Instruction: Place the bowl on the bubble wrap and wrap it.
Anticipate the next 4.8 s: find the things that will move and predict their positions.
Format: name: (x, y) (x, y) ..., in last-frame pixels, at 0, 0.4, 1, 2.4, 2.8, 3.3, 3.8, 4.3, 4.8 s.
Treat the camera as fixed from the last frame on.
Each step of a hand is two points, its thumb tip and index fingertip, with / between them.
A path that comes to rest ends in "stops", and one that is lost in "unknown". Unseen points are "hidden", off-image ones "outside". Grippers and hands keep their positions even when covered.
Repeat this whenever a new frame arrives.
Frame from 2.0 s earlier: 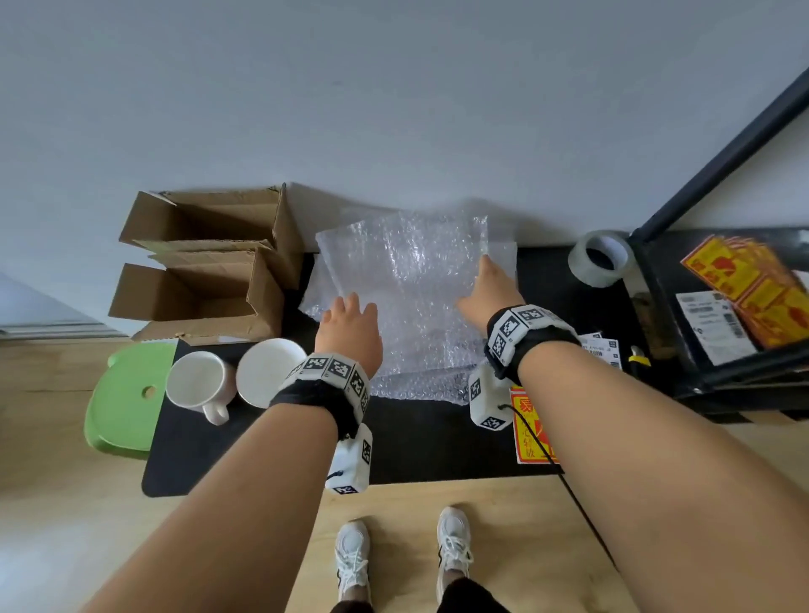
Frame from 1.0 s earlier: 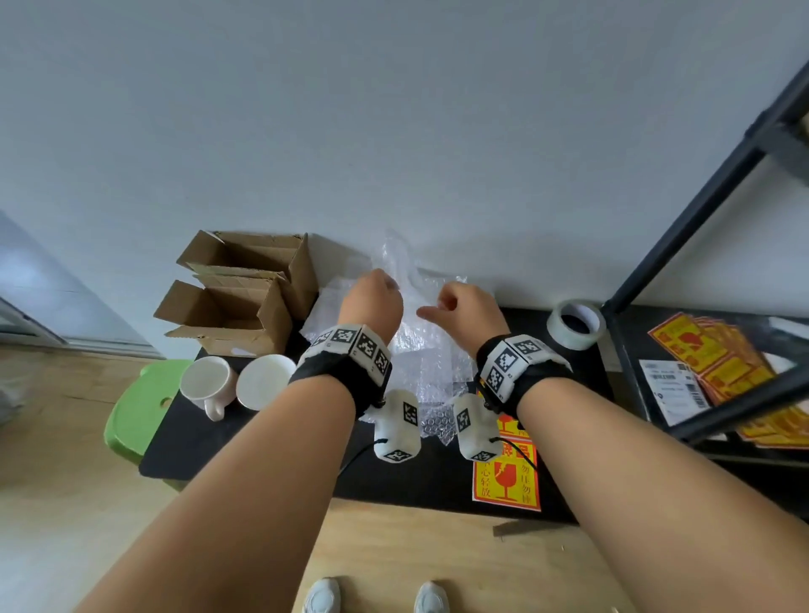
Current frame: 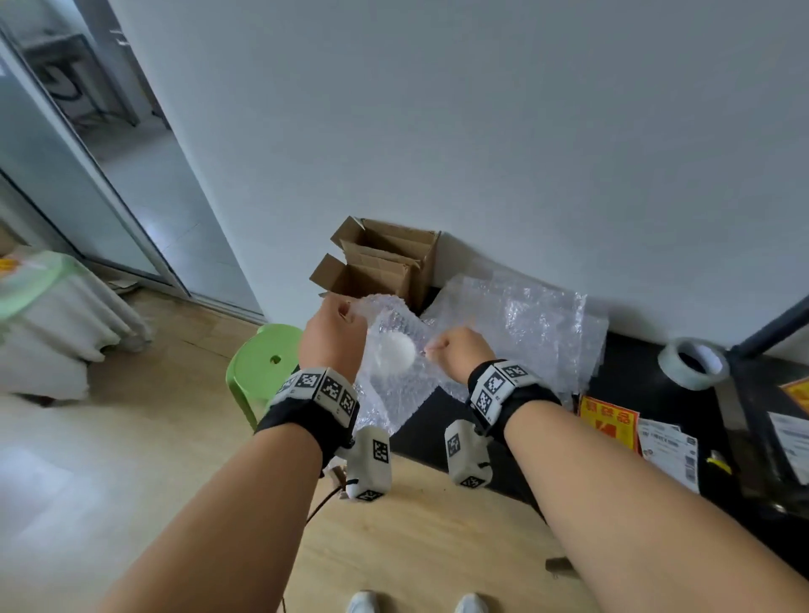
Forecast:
white bowl: (394, 353) (394, 353) (388, 353) (401, 383) (441, 402) (463, 382) (449, 340) (471, 315) (483, 331)
bubble wrap sheet: (393, 363) (340, 397) (349, 390) (384, 385) (409, 360) (457, 360) (451, 356) (467, 302) (481, 294)
left hand: (351, 312)/(353, 312) (299, 354)/(301, 369) (329, 365)/(328, 366) (380, 347)/(380, 361) (453, 358)/(456, 368) (450, 361)/(438, 299) (428, 316)/(426, 326) (443, 276)/(439, 298) (449, 231)/(439, 264)
right hand: (435, 348)/(434, 360) (396, 368)/(408, 360) (401, 359)/(413, 364) (426, 369)/(434, 377) (464, 376)/(473, 387) (473, 346)/(474, 353) (480, 290)/(498, 285) (490, 279)/(496, 281) (510, 256)/(516, 256)

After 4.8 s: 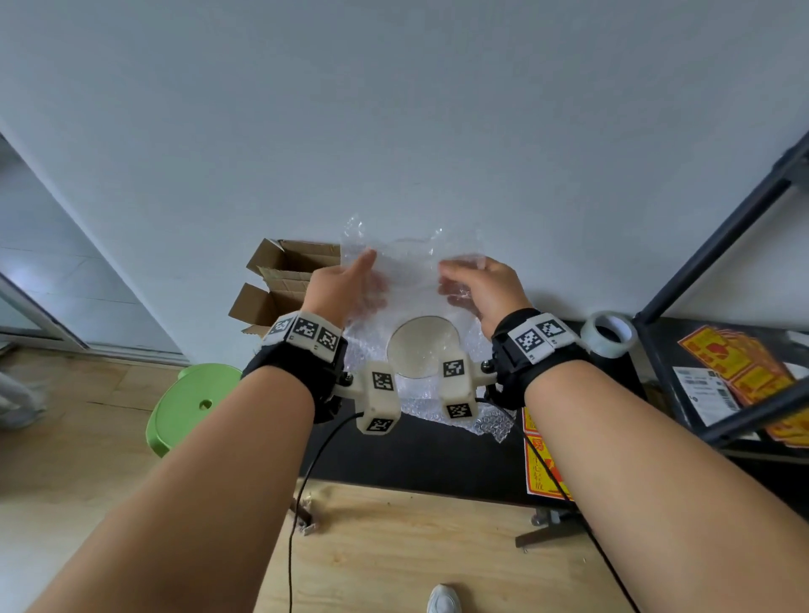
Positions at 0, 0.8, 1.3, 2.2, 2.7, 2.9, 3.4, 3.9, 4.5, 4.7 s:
white bowl: (423, 348) (415, 357) (400, 352) (430, 341) (419, 330) (426, 331) (428, 325) (428, 327) (410, 316) (392, 315)
bubble wrap sheet: (415, 310) (422, 301) (411, 327) (423, 291) (398, 302) (403, 299) (409, 304) (429, 311) (410, 298) (399, 298)
left hand: (372, 250)/(367, 286) (404, 321)/(391, 324) (372, 317)/(366, 308) (397, 316)/(390, 319) (372, 309)/(382, 316) (384, 300)/(389, 306) (387, 280)/(381, 276) (414, 318)/(399, 309) (407, 310)/(395, 319) (397, 295)/(370, 313)
right hand: (437, 267)/(443, 266) (467, 266)/(472, 256) (441, 319)/(446, 310) (445, 298)/(464, 275) (438, 303)/(423, 314) (434, 321)/(444, 295) (444, 323)/(452, 307) (442, 319)/(443, 305) (448, 298)/(439, 276) (434, 306)/(431, 244)

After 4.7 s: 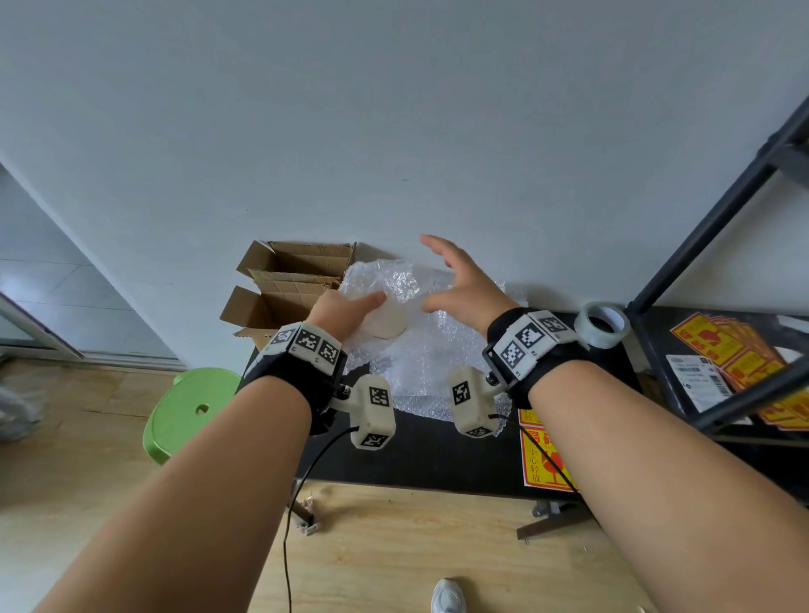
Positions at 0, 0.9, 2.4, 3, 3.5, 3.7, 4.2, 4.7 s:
white bowl: (383, 313) (405, 284) (399, 326) (401, 327) (369, 371) (369, 396) (355, 405) (375, 407)
bubble wrap sheet: (389, 296) (403, 286) (398, 320) (401, 326) (368, 373) (368, 400) (356, 409) (392, 421)
left hand: (387, 293)/(361, 312) (405, 291)/(413, 286) (386, 317)/(373, 326) (361, 335)/(388, 304) (357, 384)/(354, 386) (356, 397)/(348, 413) (337, 399)/(328, 402) (386, 353)/(393, 330)
right hand: (424, 303)/(419, 240) (425, 280)/(443, 279) (410, 346)/(403, 297) (416, 347)/(400, 311) (377, 369)/(383, 357) (376, 380)/(391, 380) (366, 392)/(380, 399) (454, 366)/(456, 371)

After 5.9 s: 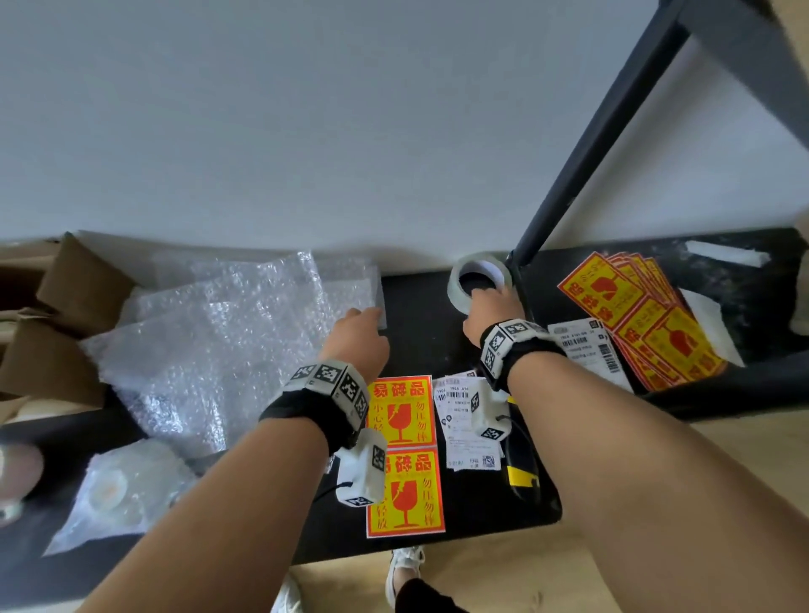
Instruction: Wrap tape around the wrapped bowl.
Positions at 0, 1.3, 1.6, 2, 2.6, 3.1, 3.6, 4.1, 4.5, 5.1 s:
roll of clear tape: (479, 282) (208, 351) (188, 377) (197, 377) (230, 370) (229, 366) (221, 378) (231, 359) (221, 363) (232, 368)
left hand: (377, 334)/(377, 304) (148, 343)/(156, 361) (128, 390)/(139, 399) (147, 388)/(159, 397) (188, 389)/(197, 361) (195, 405)/(204, 337) (179, 376)/(184, 384) (189, 397)/(196, 328) (175, 376)/(189, 335) (188, 407)/(199, 343)
right hand: (470, 316)/(475, 303) (173, 327)/(204, 343) (159, 368)/(182, 382) (187, 405)/(186, 394) (224, 382)/(212, 388) (217, 359)/(205, 376) (217, 377)/(207, 390) (228, 362)/(215, 366) (204, 377)/(205, 375) (226, 378)/(209, 383)

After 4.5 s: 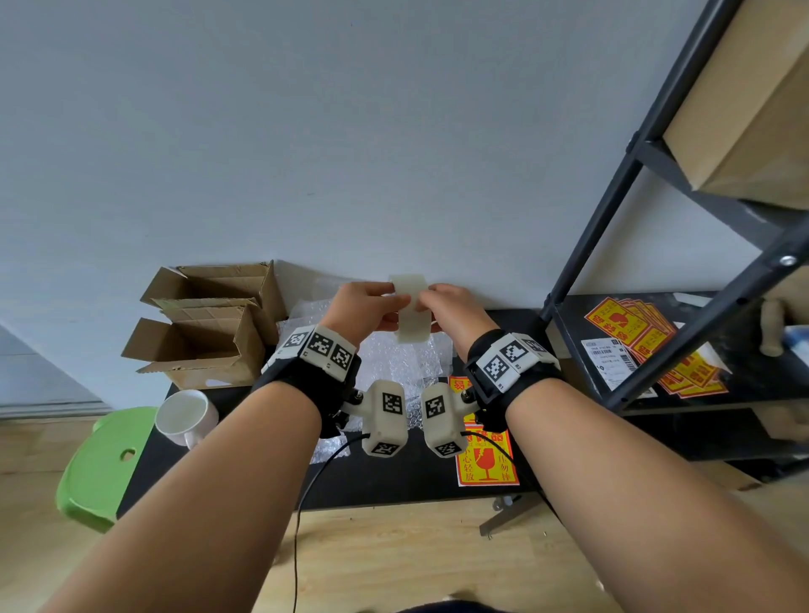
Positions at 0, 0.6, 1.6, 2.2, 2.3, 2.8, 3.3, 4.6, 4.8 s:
roll of clear tape: (411, 308) (421, 309) (422, 309) (423, 309) (424, 307) (425, 313) (429, 323) (424, 320) (423, 321)
left hand: (407, 299)/(402, 288) (414, 313)/(412, 290) (415, 314)/(414, 288) (413, 297)/(415, 297) (415, 292)/(419, 294) (413, 304)/(415, 299) (406, 297)/(401, 294) (417, 314)/(409, 289) (417, 316)/(407, 293)
right hand: (418, 303)/(412, 307) (429, 304)/(422, 305) (432, 297)/(424, 300) (431, 301)/(425, 305) (432, 298)/(425, 303) (433, 304)/(428, 306) (431, 316)/(428, 317) (429, 320)/(419, 319) (434, 331)/(420, 322)

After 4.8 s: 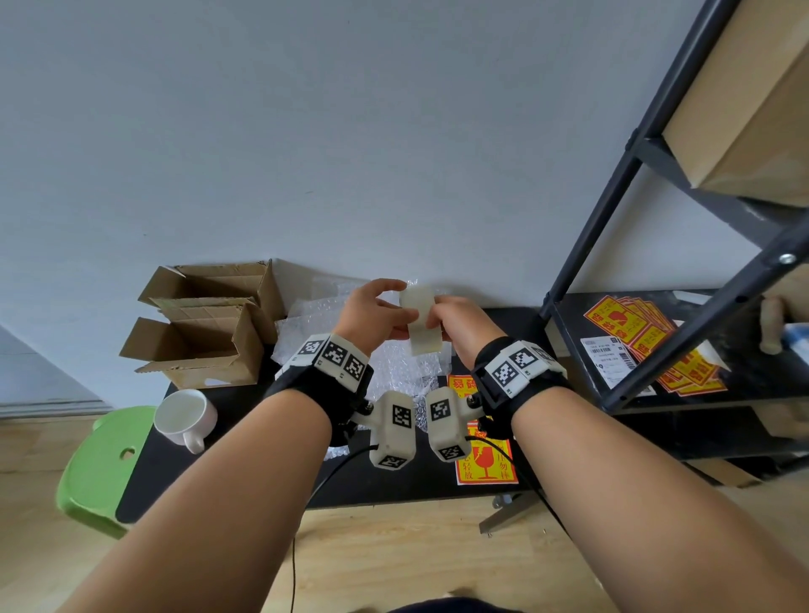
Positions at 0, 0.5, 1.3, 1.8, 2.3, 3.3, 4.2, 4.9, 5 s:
bubble wrap sheet: (336, 451) (336, 451) (336, 451) (336, 451) (336, 451) (267, 423) (252, 427) (237, 441) (237, 439)
roll of clear tape: (421, 320) (416, 331) (413, 350) (424, 369) (405, 390) (339, 430) (337, 441) (333, 433) (330, 431)
left hand: (415, 315)/(406, 292) (398, 302)/(404, 298) (378, 317)/(379, 323) (378, 325)/(379, 330) (319, 335)/(324, 336) (286, 442)/(250, 412) (297, 433)/(254, 406) (254, 454)/(266, 433) (252, 451)/(267, 431)
right hand: (432, 330)/(419, 321) (417, 331)/(406, 323) (406, 330)/(406, 336) (404, 338)/(414, 333) (384, 350)/(384, 359) (320, 394)/(326, 403) (318, 402)/(318, 410) (314, 395)/(315, 401) (311, 393)/(313, 398)

